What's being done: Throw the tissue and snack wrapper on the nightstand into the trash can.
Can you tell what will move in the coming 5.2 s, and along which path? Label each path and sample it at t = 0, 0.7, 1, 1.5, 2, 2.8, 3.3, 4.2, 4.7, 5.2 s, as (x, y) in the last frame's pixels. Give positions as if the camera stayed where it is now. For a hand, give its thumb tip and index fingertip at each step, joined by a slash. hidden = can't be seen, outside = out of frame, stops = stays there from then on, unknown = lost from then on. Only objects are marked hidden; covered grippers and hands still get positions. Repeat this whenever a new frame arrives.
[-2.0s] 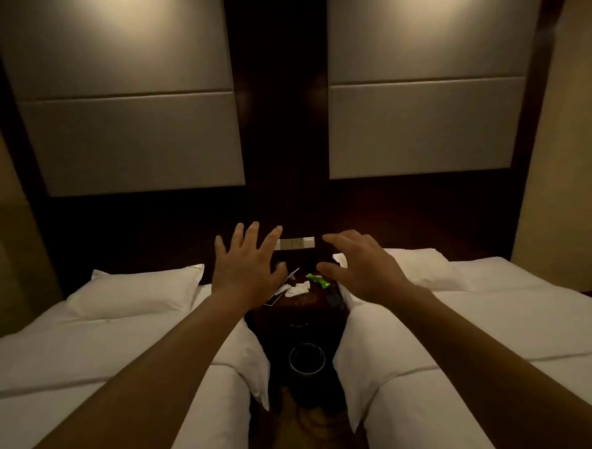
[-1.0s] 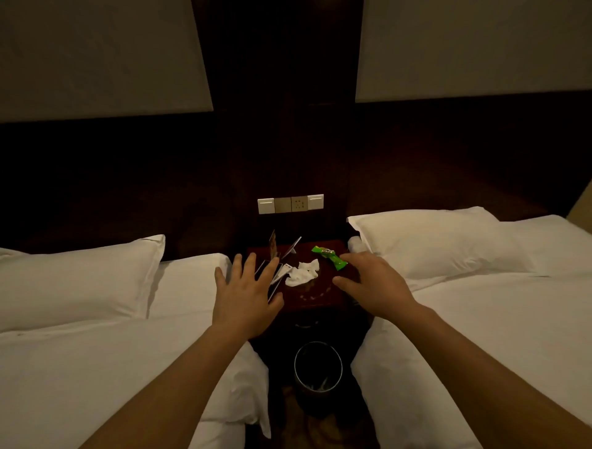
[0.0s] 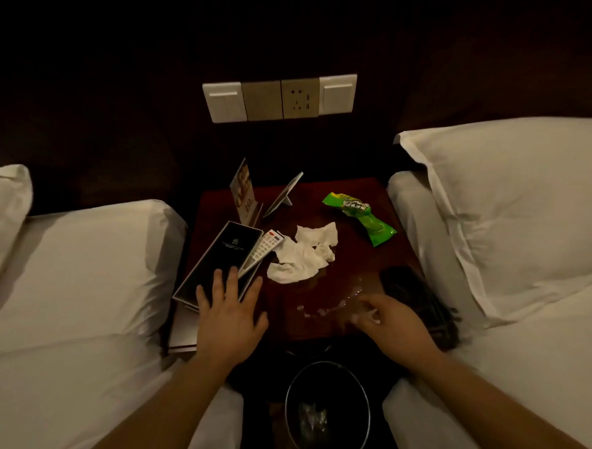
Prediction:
large white tissue: (294, 262) (293, 262) (303, 266) (315, 412) (335, 409) (311, 396) stops
small crumpled tissue ball: (324, 252) (324, 252) (324, 252) (324, 252) (324, 252) (324, 252) (325, 258) (320, 397) hidden hidden
right hand: (351, 316)/(353, 297) (305, 269)/(307, 265) (318, 272)/(316, 270) (346, 408)/(334, 405) (345, 429)/(346, 412) (330, 275)/(332, 259) (325, 259)/(333, 259) (322, 398)/(325, 399) (324, 361)/(326, 347) (314, 246)/(315, 224)

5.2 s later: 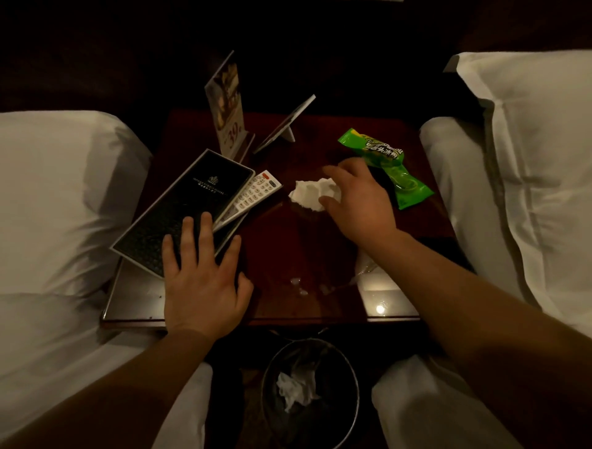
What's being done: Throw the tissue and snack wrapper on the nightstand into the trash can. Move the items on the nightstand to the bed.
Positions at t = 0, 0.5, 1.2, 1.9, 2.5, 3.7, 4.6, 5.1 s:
flat white tissue: (314, 193) (325, 204) (293, 398) (322, 379) (322, 379) hidden hidden hidden
green snack wrapper: (388, 165) (388, 165) (388, 165) (388, 165) (376, 158) (312, 378) (304, 364) (304, 364)
left hand: (239, 272)/(229, 236) (239, 271)/(230, 237) (239, 271)/(230, 236) (238, 271)/(227, 237) (238, 272)/(227, 236) (237, 271)/(228, 237) (242, 273)/(228, 241) (219, 234)/(219, 215)
right hand: (322, 198)/(327, 167) (343, 206)/(336, 201) (309, 393)/(297, 388) (359, 257)/(354, 248) (388, 173)/(398, 164) (330, 405)/(324, 388) (301, 310)/(296, 295) (278, 142)/(290, 145)

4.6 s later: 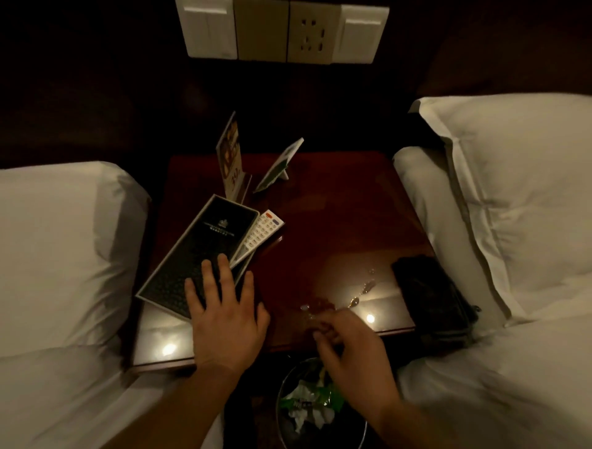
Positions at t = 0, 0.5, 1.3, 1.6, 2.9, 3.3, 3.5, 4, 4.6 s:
black folder with white remote: (204, 256) (204, 256) (216, 264) (229, 269) outside hidden hidden hidden hidden
white sign with green leaf: (279, 166) (279, 166) (296, 177) (299, 176) outside hidden hidden hidden hidden
left hand: (257, 306)/(240, 277) (237, 274)/(232, 255) (224, 262)/(204, 257) (241, 266)/(227, 268) outside unknown
right hand: (317, 335)/(311, 322) (280, 188)/(290, 188) (299, 186)/(297, 180) (304, 186)/(300, 179) outside unknown

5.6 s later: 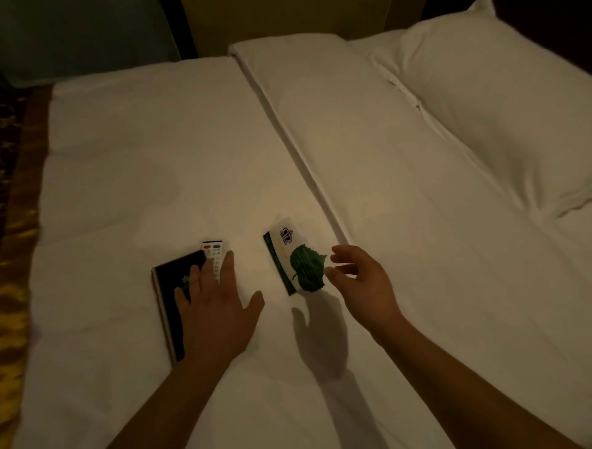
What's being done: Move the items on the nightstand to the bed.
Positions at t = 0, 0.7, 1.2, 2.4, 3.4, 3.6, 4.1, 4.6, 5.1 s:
acrylic advertisement stand: outside outside outside outside outside outside outside (443, 296) (282, 287)
left hand: (258, 287)/(222, 249) (548, 343)/(499, 277) outside outside outside outside outside outside/(143, 419) (165, 379)/(71, 287)
right hand: (328, 266)/(332, 247) (586, 335)/(590, 311) outside outside outside outside unknown

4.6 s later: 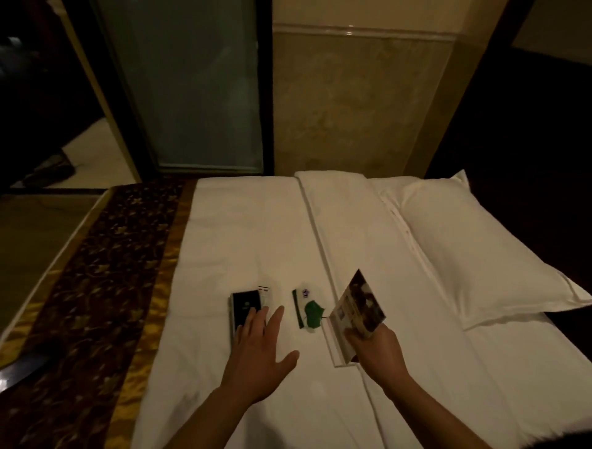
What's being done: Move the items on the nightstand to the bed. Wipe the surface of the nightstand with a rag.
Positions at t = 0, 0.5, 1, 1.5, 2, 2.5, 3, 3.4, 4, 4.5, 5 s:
acrylic advertisement stand: (353, 318) (297, 317) (295, 319) (310, 317) (318, 317) (318, 317) (318, 317) (318, 317) hidden hidden hidden
left hand: (296, 349)/(277, 303) (266, 314)/(245, 284) (277, 303)/(256, 279) (297, 300)/(276, 273) (307, 303)/(290, 273) (332, 331)/(323, 292) (439, 384)/(436, 335) outside outside outside outside
right hand: (350, 335)/(351, 339) (293, 316)/(299, 318) (302, 309)/(303, 311) (320, 298)/(318, 291) (341, 288)/(343, 283) (390, 330)/(393, 319) (520, 405)/(525, 393) outside outside outside outside

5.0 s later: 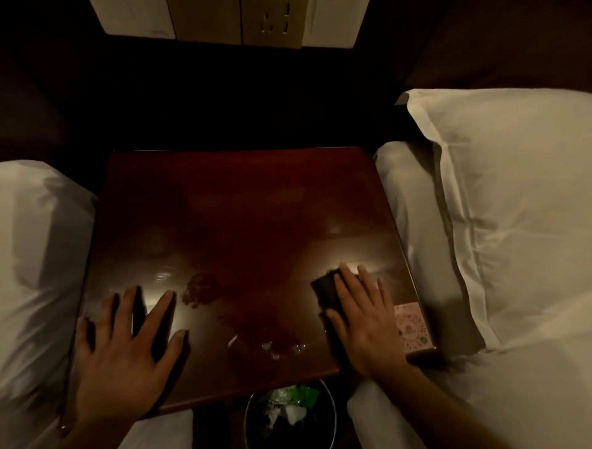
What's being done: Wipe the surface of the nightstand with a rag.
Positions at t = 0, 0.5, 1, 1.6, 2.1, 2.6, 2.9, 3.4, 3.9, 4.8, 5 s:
dark rag: (343, 306) (319, 325) (305, 336) (297, 325) (289, 334) (287, 326) (320, 265) (291, 262) (273, 236) (254, 263) (231, 315)
left hand: (180, 332)/(167, 296) (178, 333)/(166, 296) (177, 334)/(165, 296) (178, 331)/(165, 295) (176, 333)/(164, 296) (177, 335)/(166, 297) (182, 333)/(168, 295) (177, 334)/(165, 297) (166, 332)/(145, 300) (150, 331)/(141, 302) (149, 332)/(139, 302)
right hand: (329, 306)/(337, 273) (310, 334)/(311, 300) (299, 342)/(306, 306) (293, 324)/(303, 293) (276, 346)/(288, 310) (286, 331)/(289, 303) (318, 249)/(323, 230) (286, 250)/(294, 230) (270, 227)/(286, 207) (253, 260)/(261, 238) (232, 327)/(232, 299)

